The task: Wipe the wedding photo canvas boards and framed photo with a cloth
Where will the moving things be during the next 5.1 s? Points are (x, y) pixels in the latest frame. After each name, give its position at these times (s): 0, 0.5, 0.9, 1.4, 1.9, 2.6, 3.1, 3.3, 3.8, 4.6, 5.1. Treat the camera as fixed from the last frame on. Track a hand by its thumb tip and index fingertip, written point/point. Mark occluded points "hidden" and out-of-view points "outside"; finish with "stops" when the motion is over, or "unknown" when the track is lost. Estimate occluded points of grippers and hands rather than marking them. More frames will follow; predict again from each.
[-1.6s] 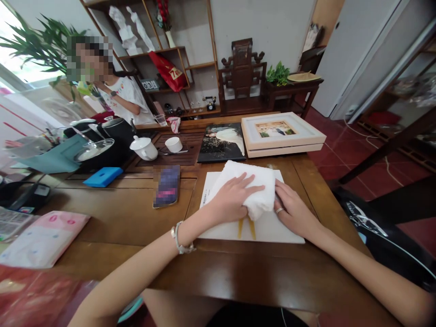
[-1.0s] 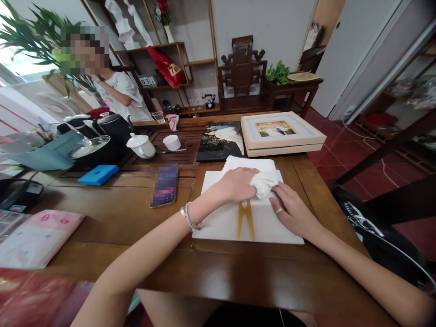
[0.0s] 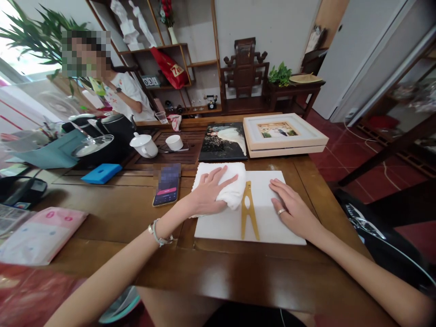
white cleaning cloth: (219, 186) (216, 232) (219, 186) (219, 229) (219, 182) (227, 208) (230, 212) (235, 233) (238, 185) (247, 203) (249, 213)
left hand: (223, 203)/(237, 178) (225, 269)/(238, 217) (237, 207)/(238, 178) (232, 266)/(244, 216) (237, 195)/(237, 172) (255, 245)/(248, 195) (249, 239)/(254, 198) (256, 276)/(260, 219) (257, 207)/(256, 176) (270, 225)/(266, 191) (268, 239)/(268, 203)

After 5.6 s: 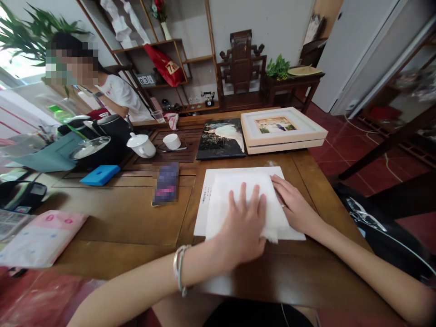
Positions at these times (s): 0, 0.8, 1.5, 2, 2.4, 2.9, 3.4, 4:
white cleaning cloth: (244, 205) (235, 187) (230, 185) (225, 239) (219, 191) (218, 213) (249, 173) (229, 177)
left hand: (266, 237)/(265, 197) (245, 208)/(251, 179) (238, 208)/(250, 180) (229, 272)/(252, 223) (224, 214)/(237, 185) (218, 240)/(241, 206) (261, 181)/(266, 168) (244, 185)/(243, 177)

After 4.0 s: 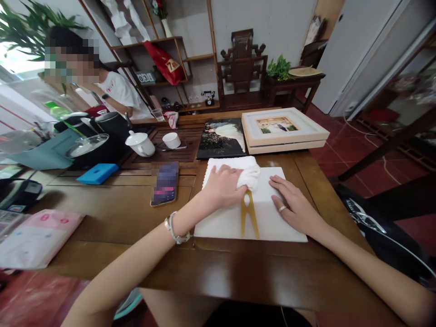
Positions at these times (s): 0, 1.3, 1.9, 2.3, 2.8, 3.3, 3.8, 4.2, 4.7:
white cleaning cloth: (230, 177) (260, 238) (243, 188) (246, 225) (233, 184) (234, 221) (219, 180) (212, 213) (215, 183)
left hand: (246, 186)/(245, 178) (288, 259)/(274, 219) (259, 213)/(259, 180) (266, 263)/(267, 212) (242, 204)/(251, 178) (242, 254)/(258, 212) (228, 194)/(235, 171) (215, 242)/(234, 205) (225, 202)/(233, 177)

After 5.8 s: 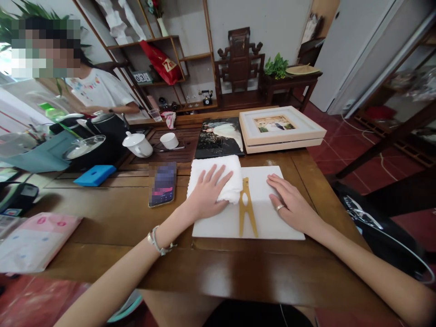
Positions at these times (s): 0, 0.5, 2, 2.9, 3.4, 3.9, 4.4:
white cleaning cloth: (215, 182) (215, 212) (266, 177) (252, 218) (248, 209) (250, 209) (245, 229)
left hand: (225, 199)/(231, 174) (221, 241)/(237, 202) (292, 176)/(279, 174) (279, 255)/(267, 207) (272, 241)/(264, 199) (279, 234)/(263, 196) (267, 265)/(263, 215)
right hand: (271, 196)/(265, 182) (271, 196)/(264, 182) (273, 196)/(266, 191) (275, 199)/(265, 181) stops

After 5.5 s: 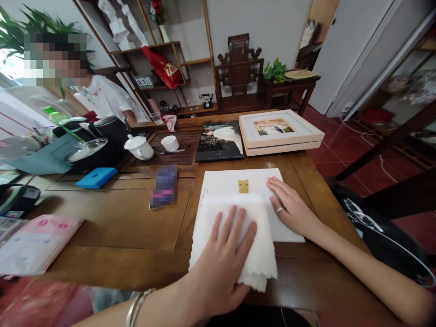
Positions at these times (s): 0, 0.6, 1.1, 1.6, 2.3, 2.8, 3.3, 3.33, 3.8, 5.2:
white cleaning cloth: (234, 238) (221, 184) (218, 233) (213, 185) (211, 210) (231, 180) (258, 175) (257, 175) (211, 180) (235, 233)
left hand: (243, 276)/(257, 224) (233, 200)/(237, 175) (221, 267)/(241, 221) (221, 200)/(228, 176) (215, 235)/(230, 201) (249, 188)/(248, 174) (279, 179)/(268, 181) (276, 180)/(265, 180) (222, 193)/(225, 174) (259, 275)/(256, 220)

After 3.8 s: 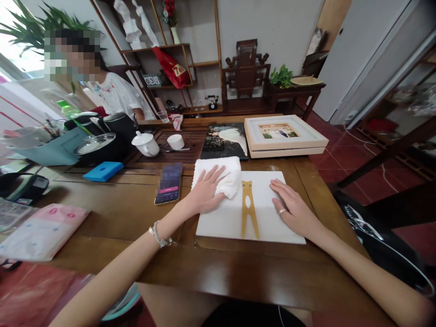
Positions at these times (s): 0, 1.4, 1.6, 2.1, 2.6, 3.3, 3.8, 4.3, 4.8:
white cleaning cloth: (216, 179) (237, 231) (240, 199) (257, 226) (250, 206) (247, 250) (234, 191) (230, 235) (212, 184)
left hand: (225, 192)/(229, 174) (260, 273)/(259, 220) (261, 225)/(258, 191) (286, 257)/(274, 211) (274, 233)/(267, 197) (268, 287)/(274, 233) (243, 209)/(253, 185) (231, 266)/(251, 223) (221, 201)/(227, 180)

